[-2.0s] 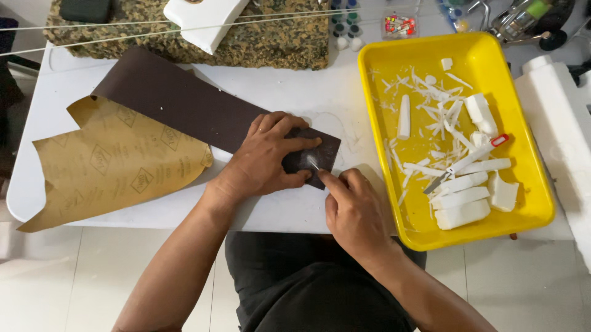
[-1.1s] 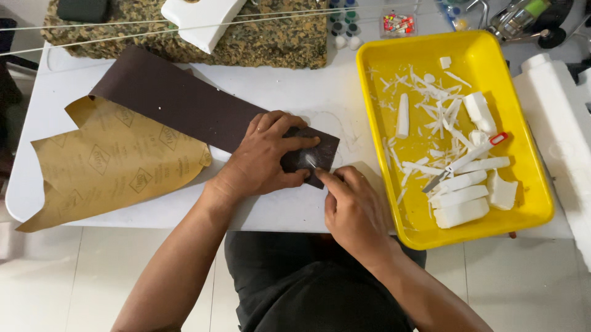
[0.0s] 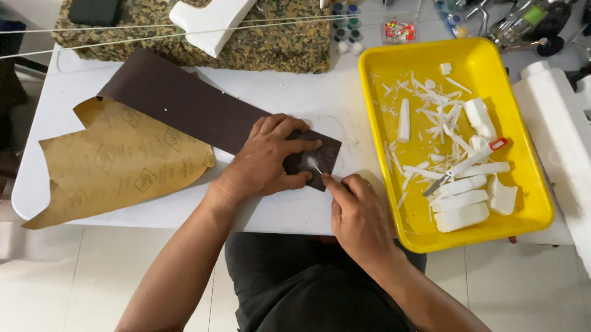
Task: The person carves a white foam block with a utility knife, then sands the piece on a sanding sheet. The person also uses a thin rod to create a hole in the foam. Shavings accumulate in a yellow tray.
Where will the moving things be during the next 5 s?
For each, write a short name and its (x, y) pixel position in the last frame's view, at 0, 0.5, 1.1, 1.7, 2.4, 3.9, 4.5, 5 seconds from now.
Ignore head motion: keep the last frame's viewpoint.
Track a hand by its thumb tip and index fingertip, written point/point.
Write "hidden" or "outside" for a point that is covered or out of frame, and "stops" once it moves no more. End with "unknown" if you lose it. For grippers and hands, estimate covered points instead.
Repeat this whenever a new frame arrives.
thin pale rod: (319, 170) (316, 167) (317, 165) (318, 165) (317, 161) (352, 165) (368, 182) (358, 169)
left hand: (307, 176)/(316, 147) (306, 176)/(314, 148) (306, 177)/(315, 147) (306, 177)/(316, 147) (306, 177)/(316, 147) (331, 168)/(334, 139) (326, 135)/(324, 138) (359, 180)/(356, 171)
right hand: (339, 193)/(321, 176) (336, 188)/(320, 171) (336, 186)/(322, 168) (339, 192)/(325, 172) (336, 186)/(322, 164) (372, 177)/(358, 165) (373, 190)/(367, 182) (371, 187)/(356, 185)

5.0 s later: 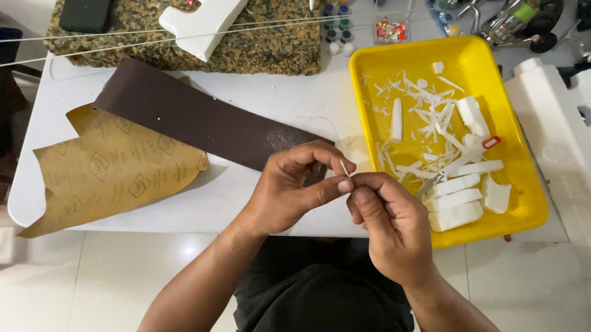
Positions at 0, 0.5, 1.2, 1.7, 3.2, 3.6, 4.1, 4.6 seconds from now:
thin pale rod: (347, 173) (345, 169) (345, 164) (342, 168) (313, 163) (312, 161) (325, 175) (336, 188)
left hand: (348, 185)/(345, 176) (349, 175)/(334, 155) (347, 168)/(339, 148) (346, 168)/(336, 148) (300, 180)/(297, 147) (302, 180)/(297, 148) (312, 171)/(314, 155) (328, 176)/(329, 175)
right hand: (361, 191)/(347, 190) (357, 187)/(340, 186) (351, 184)/(340, 184) (348, 182)/(343, 178) (329, 186)/(314, 167) (324, 185)/(314, 166) (342, 189)/(327, 171) (347, 196)/(333, 190)

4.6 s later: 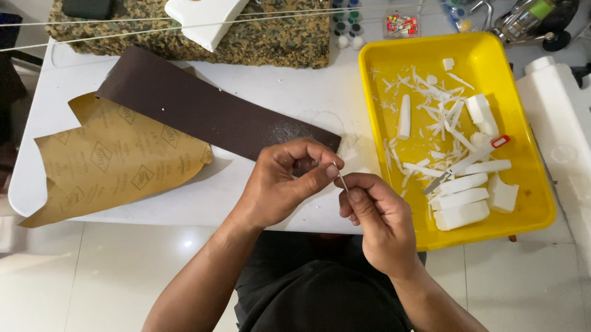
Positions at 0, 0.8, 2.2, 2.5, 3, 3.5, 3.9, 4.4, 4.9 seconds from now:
thin pale rod: (343, 183) (348, 182) (466, 122) (441, 127) (433, 164) (427, 160) stops
tapered white foam piece: (404, 117) (404, 117) (421, 111) (397, 113) (375, 106) stops
left hand: (335, 170)/(336, 169) (341, 169)/(342, 166) (414, 112)/(420, 104) (389, 108)/(405, 91) (362, 98)/(375, 93) (360, 95)/(370, 94) (361, 95)/(369, 96) stops
right hand: (354, 191)/(339, 184) (356, 190)/(340, 195) (431, 140)/(430, 123) (441, 150)/(438, 152) (443, 178)/(444, 164) (436, 172)/(432, 158) stops

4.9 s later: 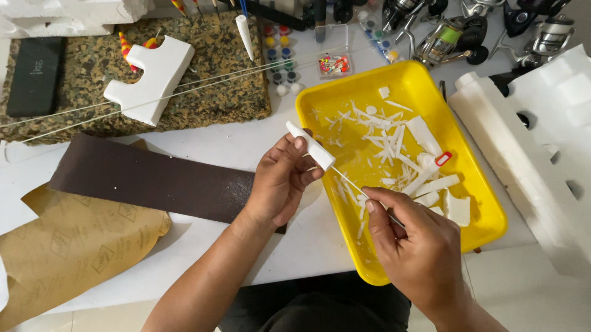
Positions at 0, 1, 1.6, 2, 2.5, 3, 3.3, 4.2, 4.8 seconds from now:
thin pale rod: (365, 196) (360, 193) (356, 191) (355, 190) (351, 187) (318, 150) (319, 156) (350, 179) (343, 176)
tapered white foam piece: (311, 147) (311, 147) (313, 150) (313, 149) (305, 139) (256, 111) (255, 111) (311, 132) (303, 128)
yellow plastic tray: (401, 168) (401, 168) (401, 168) (401, 168) (401, 168) (402, 165) (382, 168) (366, 158) (366, 158)
left hand: (302, 143)/(311, 139) (305, 146)/(315, 136) (311, 151)/(320, 140) (311, 151)/(321, 139) (300, 135)/(310, 122) (243, 107)/(258, 93) (242, 106)/(258, 91) (302, 131)/(317, 116) (294, 125)/(308, 114)
right hand: (375, 206)/(368, 193) (370, 203)/(364, 190) (363, 199)/(358, 186) (361, 200)/(357, 184) (354, 199)/(352, 185) (349, 247)/(347, 214) (316, 243)/(316, 210) (359, 199)/(359, 195) (353, 203)/(359, 196)

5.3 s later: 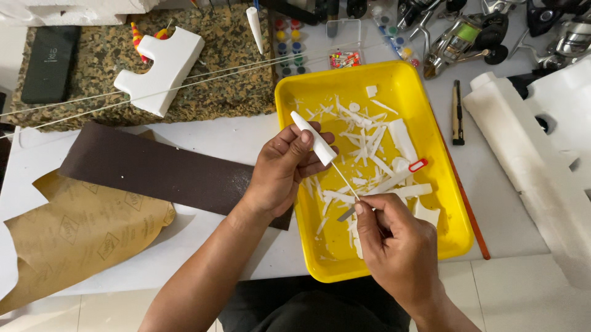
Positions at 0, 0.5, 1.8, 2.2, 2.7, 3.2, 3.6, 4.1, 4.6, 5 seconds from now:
thin pale rod: (352, 190) (350, 190) (353, 185) (355, 188) (351, 186) (352, 188) (360, 194) (357, 192) (363, 196) (362, 197)
tapered white foam piece: (314, 138) (315, 139) (319, 138) (318, 142) (312, 136) (318, 142) (320, 145) (327, 151) (326, 152) (331, 155)
left hand: (309, 136)/(317, 129) (312, 136)/(319, 130) (304, 133)/(318, 120) (307, 135)/(323, 127) (300, 129)/(317, 122) (308, 137)/(324, 129) (310, 138)/(326, 131) (319, 146)/(334, 139) (318, 149)/(332, 137) (324, 152)/(337, 140)

